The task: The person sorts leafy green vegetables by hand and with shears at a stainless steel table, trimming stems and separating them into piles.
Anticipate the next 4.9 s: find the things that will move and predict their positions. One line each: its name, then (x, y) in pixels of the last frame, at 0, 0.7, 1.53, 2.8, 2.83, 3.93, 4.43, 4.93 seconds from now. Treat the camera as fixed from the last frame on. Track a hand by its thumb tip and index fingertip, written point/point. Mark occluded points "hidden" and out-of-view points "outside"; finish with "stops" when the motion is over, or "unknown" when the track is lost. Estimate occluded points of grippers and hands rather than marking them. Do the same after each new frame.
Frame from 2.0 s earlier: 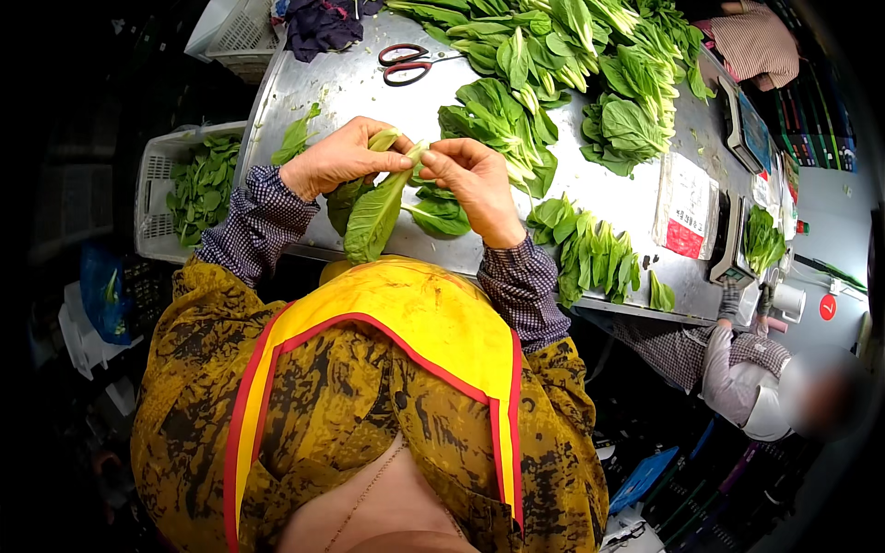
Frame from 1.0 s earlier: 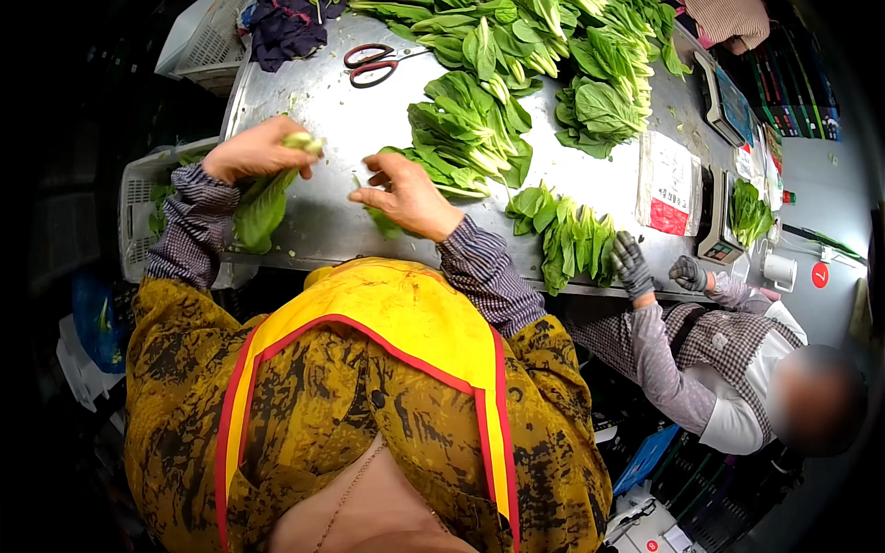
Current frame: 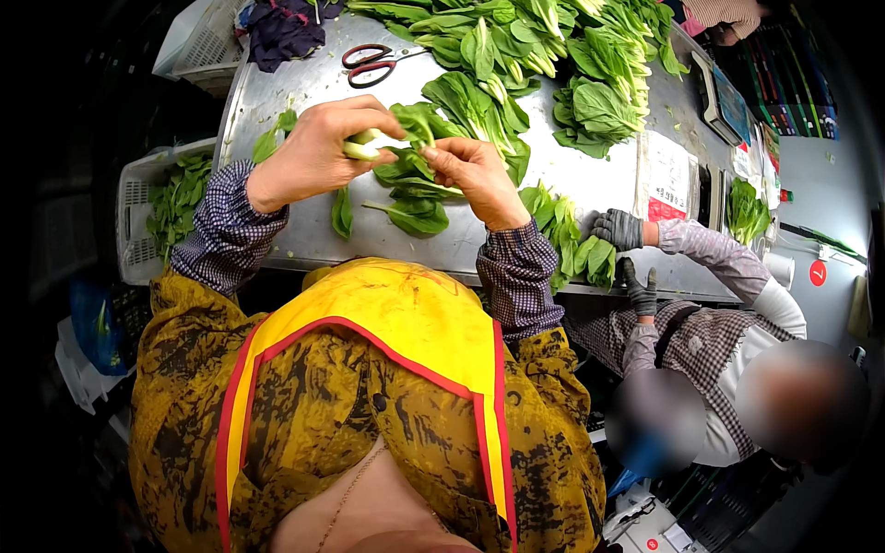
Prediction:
bunch of leafy greens: (357, 149) (303, 134) (413, 140) (325, 118) (312, 112) (308, 150) (346, 181) (352, 177)
left hand: (387, 153)/(394, 136) (346, 145)/(359, 136) (419, 152)/(427, 122) (322, 80)/(330, 65) (303, 76)/(311, 61) (310, 118)/(314, 105) (375, 188)/(377, 178) (384, 185)/(395, 180)
right hand: (430, 149)/(426, 158) (379, 185)/(380, 181) (457, 147)/(468, 137) (421, 105)/(408, 104) (422, 105)/(410, 103) (430, 228)/(440, 221) (433, 210)/(442, 207) (414, 188)/(415, 184)

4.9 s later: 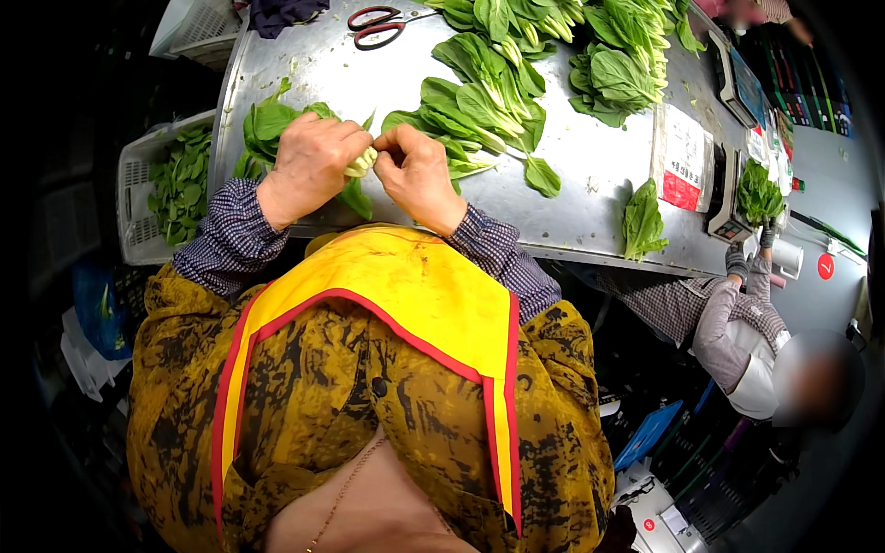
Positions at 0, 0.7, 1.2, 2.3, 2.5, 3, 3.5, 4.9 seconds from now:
bunch of leafy greens: (315, 142) (286, 121) (375, 131) (300, 146) (307, 141) (263, 169) (403, 124) (593, 224)
left hand: (351, 150)/(362, 144) (312, 109)/(309, 102) (404, 146)/(403, 117) (317, 124)/(316, 114) (322, 133)/(322, 123) (299, 153)/(299, 141) (451, 200)/(464, 189) (327, 220)/(335, 195)
right hand: (385, 153)/(386, 148) (490, 176)/(493, 156) (429, 136)/(440, 137) (343, 95)/(345, 77) (347, 115)/(343, 112) (336, 124)/(347, 134) (509, 148)/(410, 139) (463, 215)/(475, 202)

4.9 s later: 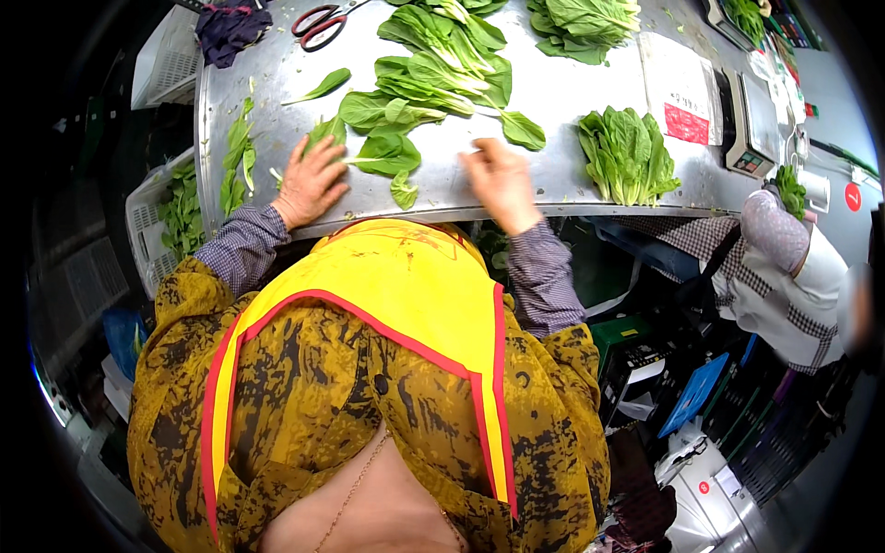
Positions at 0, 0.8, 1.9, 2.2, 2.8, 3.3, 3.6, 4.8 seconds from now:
bunch of leafy greens: hidden hidden hidden (392, 86) (367, 85) (321, 113) (332, 113) (348, 90)
left hand: (342, 184)/(345, 159) (342, 121)/(343, 107) (418, 101)/(433, 103) (450, 87)/(455, 100) (457, 107)/(458, 106) (383, 128)/(380, 113) (380, 124)/(383, 115) (378, 107)/(393, 107)
right hand: (469, 159)/(482, 145) (481, 121)/(496, 113) (430, 122)/(429, 119) (456, 107)/(453, 113) (421, 125)/(430, 118) (438, 154)/(439, 150) (462, 125)/(467, 110) (427, 109)/(404, 126)

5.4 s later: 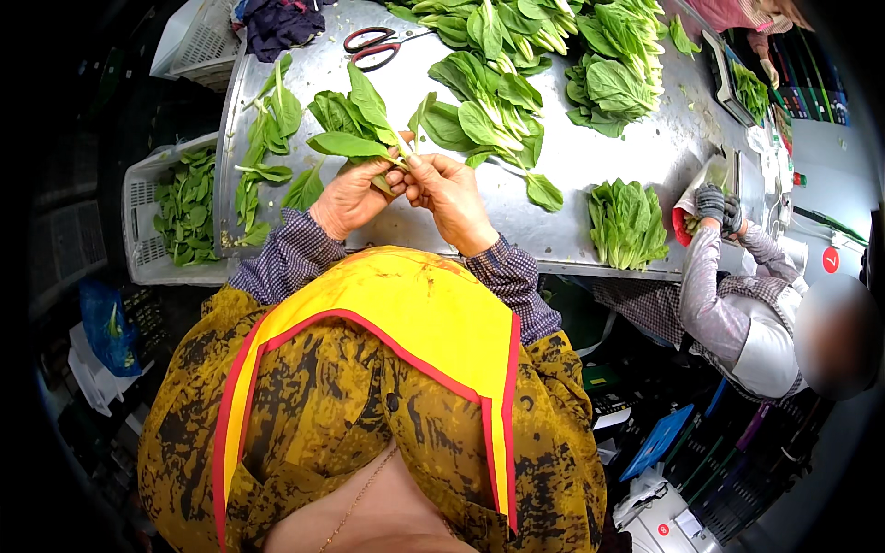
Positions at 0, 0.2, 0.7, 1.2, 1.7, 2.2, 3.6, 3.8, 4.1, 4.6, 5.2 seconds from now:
bunch of leafy greens: (357, 127) (353, 133) (353, 143) (345, 137) (376, 141) (371, 141) (348, 93) (352, 95) (346, 100) (354, 96) (370, 101)
single oval green leaf: (543, 192) (543, 192) (558, 198) (493, 212) stops
broad green leaf: hidden hidden hidden hidden hidden hidden (401, 35) (430, 39) (412, 40) (387, 41) (309, 173)
left hand: (392, 151)/(411, 139) (391, 152)/(405, 140) (379, 155)/(392, 144) (361, 141)/(369, 149) (399, 149)/(404, 152) (397, 152)/(406, 151) (365, 114)/(382, 104) (375, 118)/(391, 109) (374, 122)/(384, 113) (377, 118)/(388, 113) (387, 122)/(406, 116)
right hand: (419, 155)/(406, 167) (425, 151)/(408, 160) (505, 161)/(516, 149) (481, 167)/(501, 160) (425, 175)/(432, 174) (485, 157)/(501, 148) (408, 123)/(400, 131) (409, 122)/(402, 131) (418, 125)/(409, 134) (397, 137)/(405, 129) (417, 130)/(407, 136)

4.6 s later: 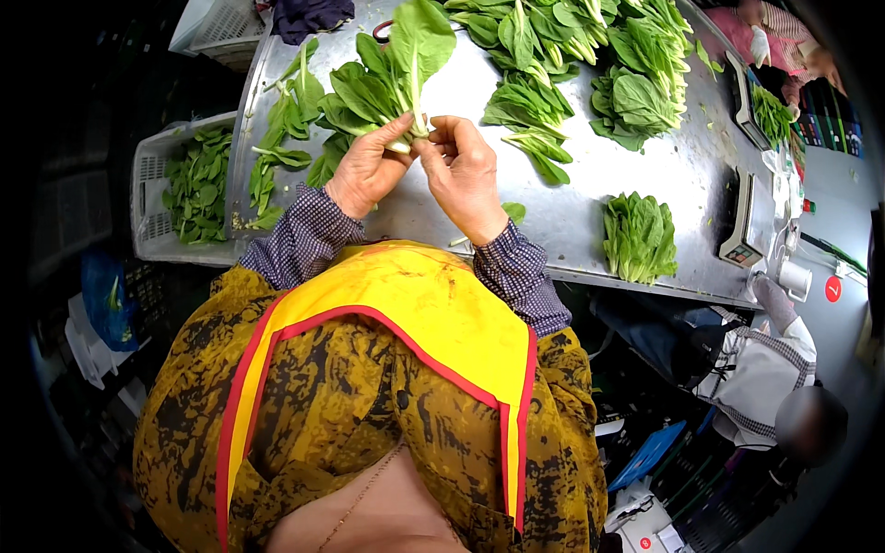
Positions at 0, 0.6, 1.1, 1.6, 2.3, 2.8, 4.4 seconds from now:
red and black scissors: (384, 30) (384, 30) (384, 30) (384, 30) (384, 30) (384, 30) (424, 152)
bunch of leafy greens: (383, 91) (400, 97) (405, 100) (380, 98) (369, 106) (360, 99) (320, 192)
broad green leaf: (422, 37) (334, 161) stops
left hand: (405, 116)/(416, 111) (415, 120)/(434, 116) (417, 126)/(437, 120) (412, 127)/(428, 122) (409, 142)/(411, 124) (389, 165)/(425, 102) (359, 122)/(366, 152)
right hand: (426, 138)/(434, 130) (445, 132)/(435, 137) (431, 144)/(447, 138) (425, 132)/(421, 136) (378, 154)/(417, 87) (372, 142)/(361, 110) (407, 176)/(432, 128)

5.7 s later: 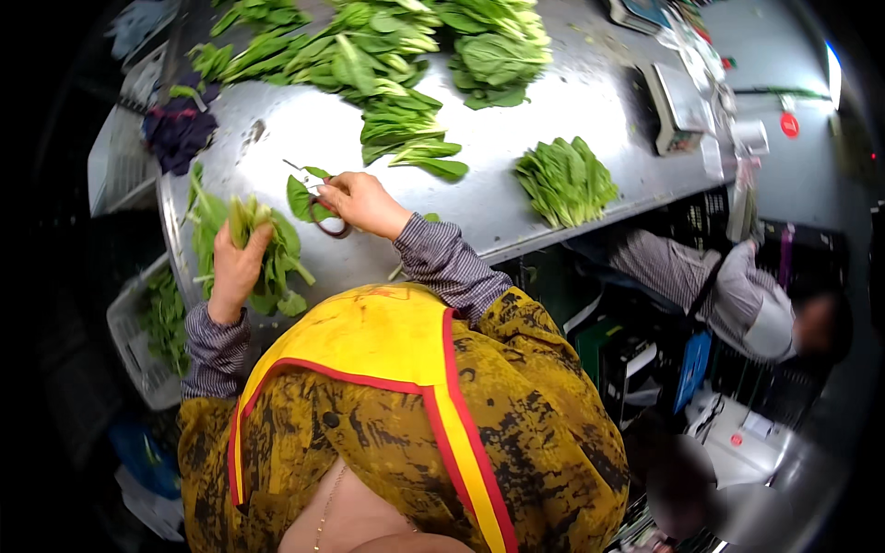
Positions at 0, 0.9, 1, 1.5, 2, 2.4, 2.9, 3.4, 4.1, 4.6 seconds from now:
red and black scissors: (324, 198) (232, 191) stops
bunch of leafy greens: (260, 249) (512, 190) (504, 188) (504, 201) stops
small bunch of leafy greens: (431, 159) (431, 159) (431, 159) (404, 160) (355, 193) (320, 208) (282, 236) (307, 221) (270, 188) (327, 219)
single oval green leaf: (430, 218) (409, 235) (394, 233) (249, 228) (229, 232) stops
broad green leaf: (255, 250) (255, 250) (255, 250) (209, 227) (197, 235) stops
left hand: (269, 223)/(267, 215) (391, 272)/(410, 232) (378, 268)/(388, 239) (239, 243)/(244, 228) (329, 188)/(336, 171) (304, 189)/(300, 177) (301, 194)/(301, 178) (344, 202)/(337, 170) (233, 149)/(253, 138) (336, 200)/(328, 179)
right hand: (321, 195)/(331, 191) (502, 222)/(525, 186) (498, 222)/(526, 183) (412, 177)/(421, 158) (354, 219)/(362, 209) (346, 225)/(352, 223) (415, 160)/(424, 149) (337, 170)/(344, 174) (366, 134)/(366, 144) (333, 177)/(338, 169)

